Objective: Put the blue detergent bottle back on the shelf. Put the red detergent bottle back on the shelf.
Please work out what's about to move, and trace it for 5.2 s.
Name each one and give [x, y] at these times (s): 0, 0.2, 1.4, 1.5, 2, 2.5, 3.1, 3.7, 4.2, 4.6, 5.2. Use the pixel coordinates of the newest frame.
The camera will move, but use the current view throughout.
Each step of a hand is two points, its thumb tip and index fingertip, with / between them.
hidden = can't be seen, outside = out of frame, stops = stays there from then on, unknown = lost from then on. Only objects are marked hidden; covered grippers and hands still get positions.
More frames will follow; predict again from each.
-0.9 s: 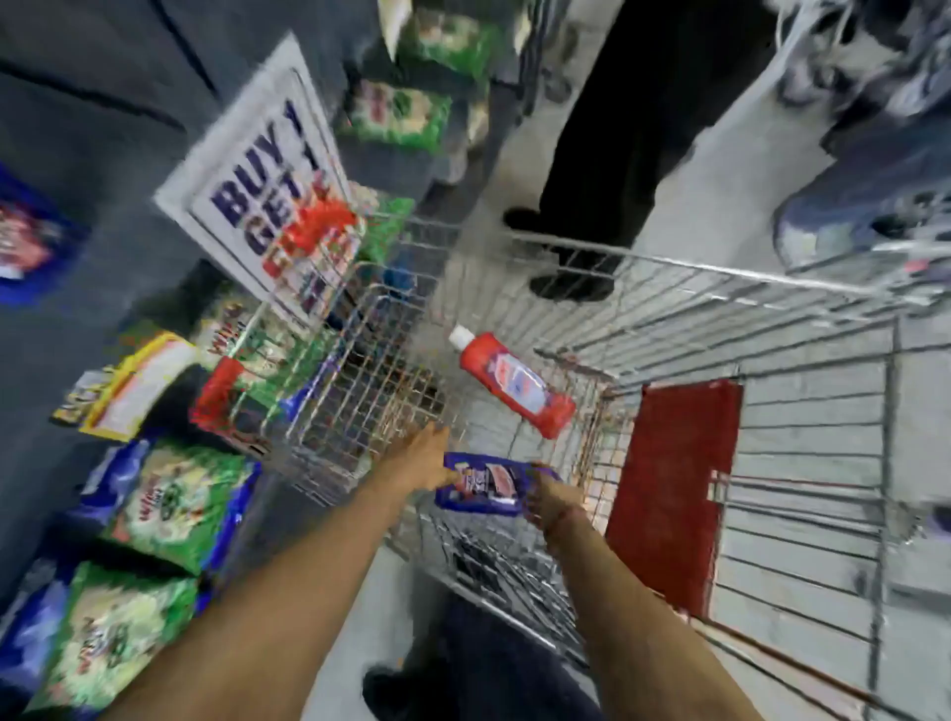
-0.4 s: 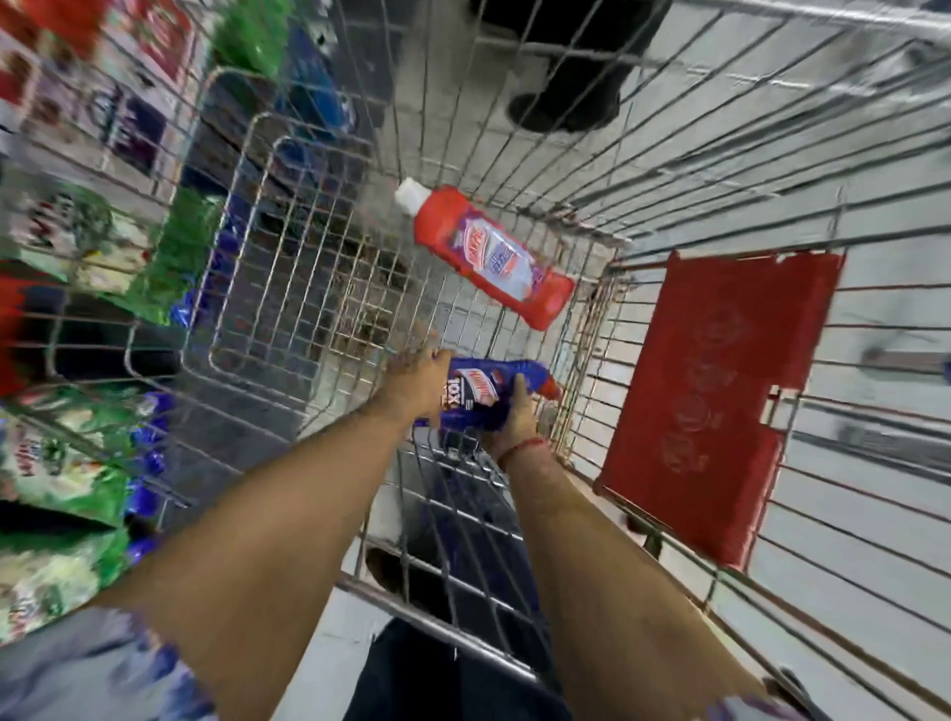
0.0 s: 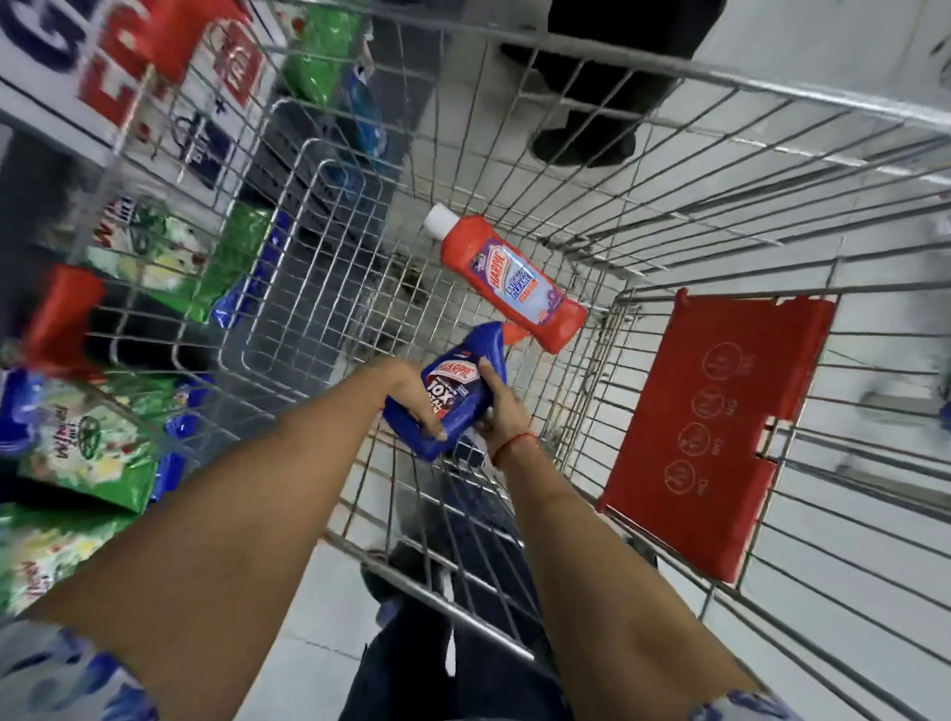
blue Harpic bottle with orange cap: [450, 391] [417, 357] hidden hidden outside stops
red Harpic bottle with white cap: [511, 282] [511, 282] [511, 282] [511, 282] [511, 282] [502, 275] [496, 286] [433, 268] outside outside hidden
left hand: [443, 438]/[428, 395] [424, 429]/[407, 379] outside outside outside [375, 317]/[367, 288] [483, 282]/[488, 295] [359, 176]/[412, 211] unknown
right hand: [473, 363]/[474, 382] [439, 324]/[433, 332] unknown

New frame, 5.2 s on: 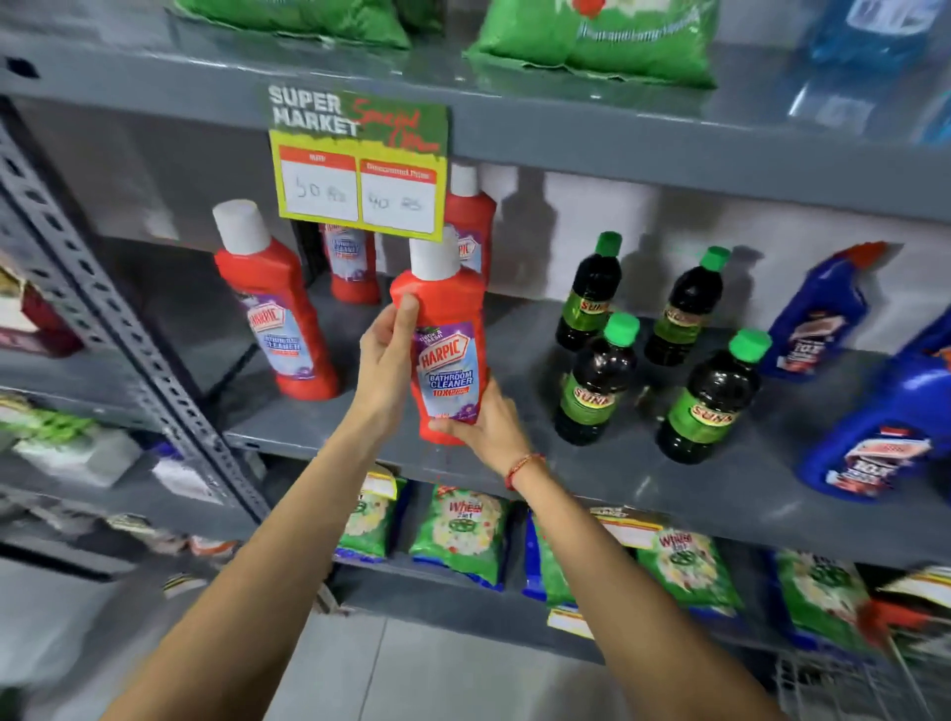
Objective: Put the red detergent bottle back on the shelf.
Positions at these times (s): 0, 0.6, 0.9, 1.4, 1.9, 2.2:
left hand: [412, 299]/[441, 312] [397, 318]/[401, 315] [338, 390]/[256, 365] [340, 387]/[284, 369] [340, 389]/[286, 368] [336, 401]/[280, 368]
right hand: [427, 421]/[463, 379] [426, 412]/[460, 372] [428, 423]/[455, 382] [419, 411]/[446, 371] [413, 407]/[439, 369] [413, 419]/[443, 373]

